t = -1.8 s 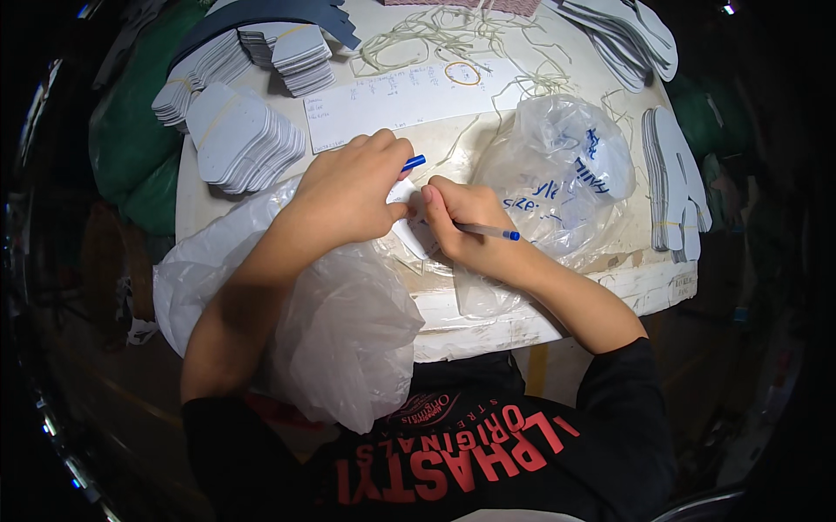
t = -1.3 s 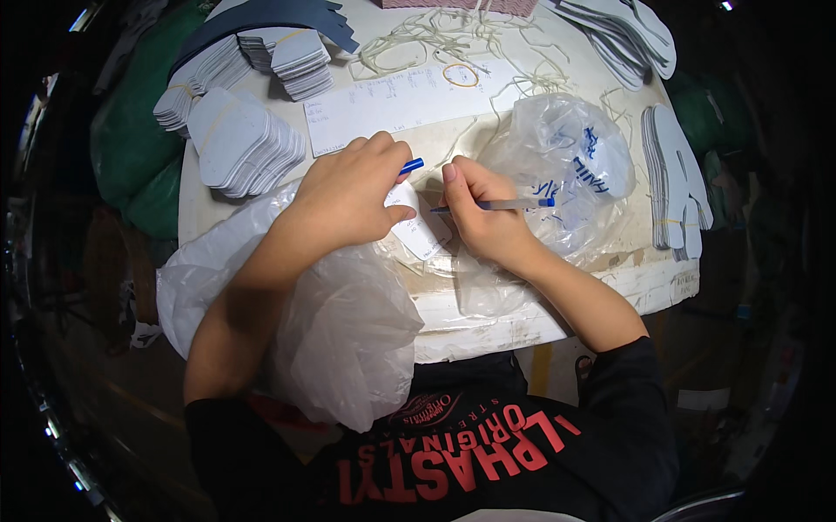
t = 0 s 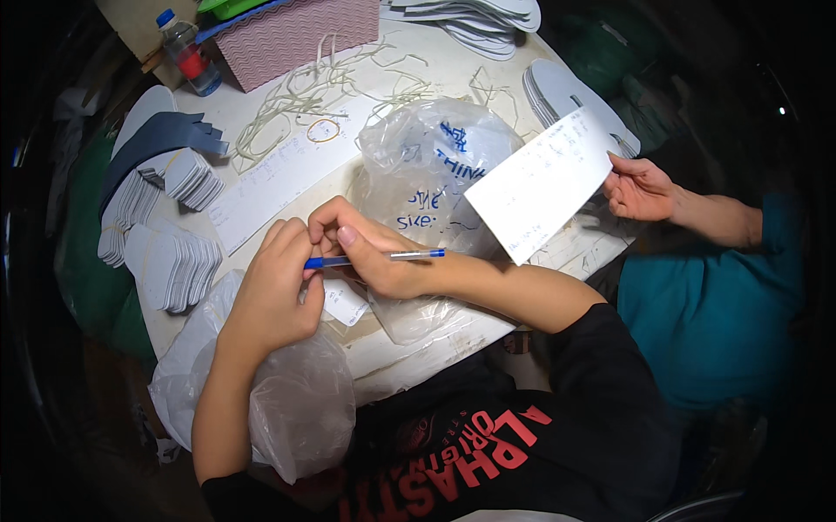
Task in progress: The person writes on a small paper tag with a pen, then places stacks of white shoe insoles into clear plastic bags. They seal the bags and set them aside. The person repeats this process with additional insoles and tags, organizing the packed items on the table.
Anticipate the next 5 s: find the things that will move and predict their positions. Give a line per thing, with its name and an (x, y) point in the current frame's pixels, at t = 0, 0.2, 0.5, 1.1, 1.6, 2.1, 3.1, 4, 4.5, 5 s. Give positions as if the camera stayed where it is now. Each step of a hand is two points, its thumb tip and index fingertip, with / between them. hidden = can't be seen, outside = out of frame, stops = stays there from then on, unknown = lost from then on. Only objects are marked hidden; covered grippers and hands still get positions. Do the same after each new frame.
blue ballpoint pen: (381, 257) (380, 265) (356, 283) (400, 318) (562, 195) (529, 190) (431, 342) (406, 338) (416, 274) (453, 247)
blue pen cap: (313, 264) (311, 270) (290, 255) (312, 305) (98, 231) (126, 222) (330, 272) (374, 314) (391, 232) (418, 213)
rubber-banded stack of white insole pieces: (175, 269) (175, 269) (175, 269) (175, 269) (175, 269) (175, 269) (175, 269) (175, 269) (185, 248) (208, 214)
left hand: (311, 277)/(314, 256) (310, 282)/(317, 258) (296, 257)/(291, 235) (319, 306)/(293, 304) (108, 219)/(110, 232) (136, 219)/(128, 226) (316, 278)/(336, 265) (355, 327)/(360, 316) (157, 241)/(175, 272) (197, 215)/(173, 214)
right hand: (336, 230)/(314, 241) (332, 245)/(315, 246) (311, 273)/(303, 233) (360, 318)/(384, 305) (524, 142)/(509, 163) (501, 152)/(492, 177) (424, 358)/(379, 300) (412, 321)/(366, 310) (419, 287)/(398, 261) (449, 267)/(428, 238)

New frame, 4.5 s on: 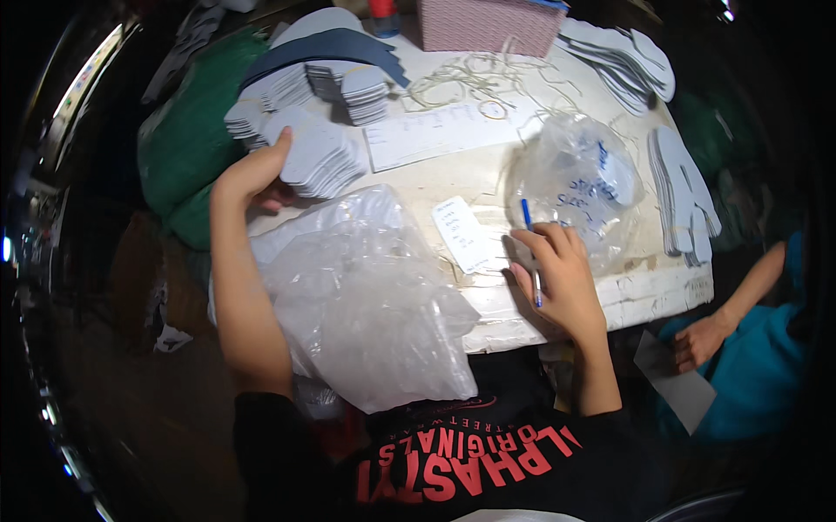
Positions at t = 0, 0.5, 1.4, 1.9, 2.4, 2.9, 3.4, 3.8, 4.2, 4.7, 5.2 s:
blue ballpoint pen: (532, 254) (572, 246) (671, 169) (637, 32) (595, 135) (691, 161) (674, 190) (669, 200) (622, 252) (602, 226) (602, 226)
blue pen cap: (525, 211) (568, 193) (648, 114) outside (598, 98) (623, 64) (640, 130) (635, 150) hidden hidden hidden
small white paper tag: (461, 234) (461, 234) (461, 234) (461, 234) (461, 234) (461, 234) (466, 239) (451, 244) (445, 260) (528, 177) (553, 166)
clear plastic bag with blue lettering: (575, 193) (575, 193) (607, 166) (564, 142) (486, 104) (556, 137) (569, 141) (569, 153) (546, 156) (576, 125) (554, 145)
rubber-banded stack of white insole pieces: (313, 154) (351, 135) (339, 108) (447, 270) (451, 212) (509, 139) (585, 117) stops
left hand: (296, 132)/(292, 171) (352, 126)/(314, 121) (284, 79)/(324, 69) (403, 266)/(504, 195) (387, 172)/(455, 155) (466, 93)/(471, 93) (438, 223)/(462, 206) (428, 257)/(453, 219) (425, 257)/(448, 233) (537, 175)/(547, 142) (497, 191)/(531, 148)
right hand: (528, 268)/(523, 237) (568, 253)/(561, 223) (657, 176)/(655, 159) (620, 27)/(607, 5) (532, 171)/(566, 129) (671, 185)/(657, 163) (677, 209)/(662, 192) (666, 223)/(648, 207) (603, 236)/(602, 221) (561, 210)/(560, 141) (559, 178)/(560, 141)

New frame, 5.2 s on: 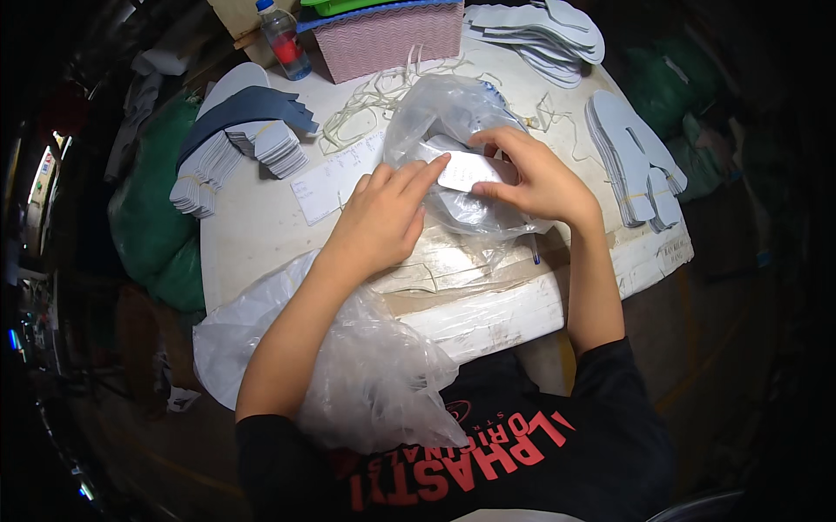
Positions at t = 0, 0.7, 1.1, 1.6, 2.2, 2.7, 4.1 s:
small white paper tag: (473, 172) (492, 175) (484, 172) (433, 205) (374, 289) (368, 318) (506, 167)
clear plastic bag with blue lettering: (464, 154) (463, 166) (461, 168) (444, 165) (433, 172) (430, 177) (455, 184)
rubber-banded stack of white insole pieces: (457, 137) (457, 137) (457, 137) (463, 136) (463, 155) (455, 155) (447, 157)
left hand: (418, 214)/(443, 163) (409, 211)/(438, 174) (418, 237)/(429, 225) (406, 226)/(394, 184) (376, 238)/(372, 167) (376, 233)/(372, 170) (445, 224)/(444, 218)
right hand: (479, 185)/(473, 146) (495, 197)/(497, 163) (479, 188)/(493, 163) (446, 225)/(439, 191) (387, 304)/(372, 292) (384, 333)/(372, 314) (506, 210)/(474, 173)

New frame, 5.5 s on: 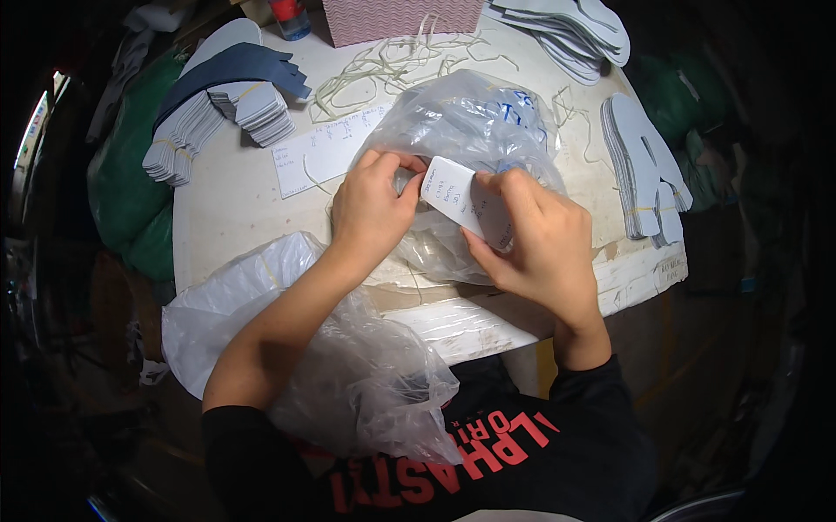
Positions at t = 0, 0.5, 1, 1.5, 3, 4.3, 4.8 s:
small white paper tag: (464, 201) (460, 209) (442, 192) (435, 175) hidden hidden hidden
clear plastic bag with blue lettering: (464, 163) (464, 164) (459, 167) (452, 167) (428, 149) (382, 156) (418, 202)
rubber-banded stack of white insole pieces: (464, 141) (464, 141) (464, 141) (464, 141) (464, 141) (399, 227) (411, 260)
left hand: (417, 181)/(414, 171) (420, 184)/(414, 175) (418, 185)/(411, 177) (410, 189)/(404, 167) (296, 111)/(305, 29) (173, 91)/(182, 96) (305, 106)/(339, 89)
right hand: (480, 233)/(487, 183) (480, 237)/(476, 197) (457, 215)/(447, 164) (464, 203)/(458, 141) (585, 179)/(582, 99) (609, 49)/(569, 24) (588, 48)/(572, 78)

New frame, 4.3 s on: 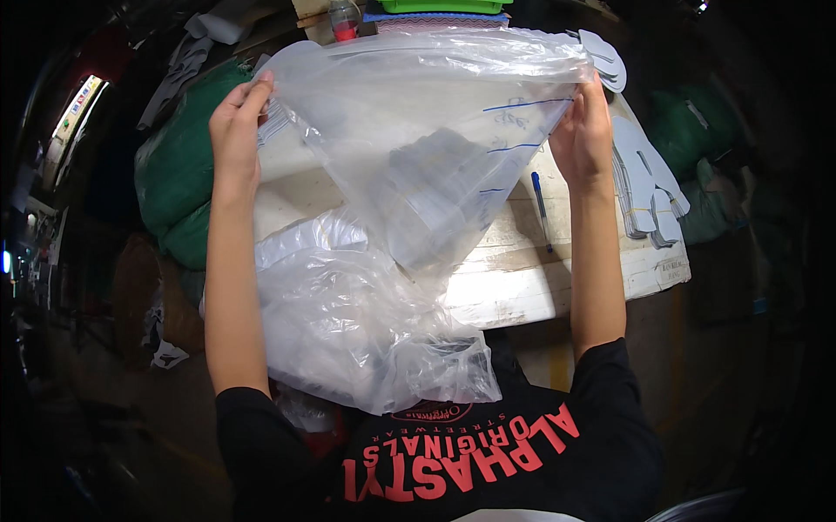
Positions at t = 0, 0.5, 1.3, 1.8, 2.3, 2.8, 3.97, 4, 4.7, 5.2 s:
clear plastic bag with blue lettering: (428, 137) (450, 170) (445, 200) (440, 214) (445, 208) (427, 213) (419, 201) (419, 201) (435, 182) (439, 205)
rubber-banded stack of white insole pieces: (438, 183) (444, 208) (435, 220) (434, 233) (441, 231) (426, 223) (434, 168) (434, 168) (432, 208) (433, 233)
left hand: (272, 78)/(275, 86) (373, 106)/(398, 97) (431, 155)/(424, 137) (433, 152)/(435, 109) (450, 181)/(418, 89) (428, 175)/(399, 97) (367, 113)/(370, 132) (368, 115)/(368, 134) (406, 106)/(432, 119) (431, 125)/(450, 126)
right hand: (582, 68)/(553, 53) (563, 67)/(554, 89) (451, 154)/(461, 126) (438, 161)/(431, 152) (457, 115)/(436, 154) (434, 163)/(422, 141) (417, 223)/(416, 211) (419, 233)/(416, 220) (437, 148)/(441, 116) (408, 186)/(416, 179)

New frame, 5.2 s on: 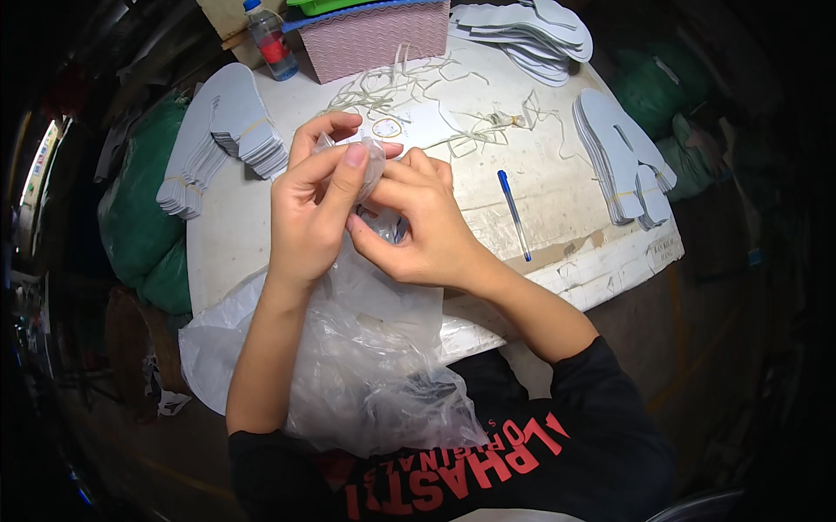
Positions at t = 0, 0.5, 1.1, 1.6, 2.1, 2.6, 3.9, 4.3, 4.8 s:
clear plastic bag with blue lettering: (385, 254) (407, 253) (392, 262) (393, 263) (395, 268) (387, 261) (413, 136) (388, 175) (388, 175)
rubber-banded stack of white insole pieces: (389, 274) (409, 272) (397, 273) (398, 271) (394, 276) (393, 273) (416, 137) (392, 176) (392, 176)
large crumpled clear plastic bag: (353, 372) (353, 372) (353, 372) (353, 372) (353, 372) (353, 372) (353, 372) (318, 393) (313, 357)
left hand: (360, 157)/(386, 149) (400, 198)/(396, 167) (350, 173)/(380, 175) (376, 198)/(373, 172) (373, 180)/(363, 170) (343, 159)/(372, 174) (317, 443)/(320, 415) (272, 470)/(254, 467) (312, 390)/(278, 375)
right hand: (351, 227)/(360, 215) (405, 148)/(388, 168) (368, 192)/(372, 183) (370, 186)/(371, 167) (363, 186)/(381, 166) (370, 201)/(388, 201) (451, 87)/(464, 82) (343, 413)/(314, 401) (350, 356)/(306, 349)

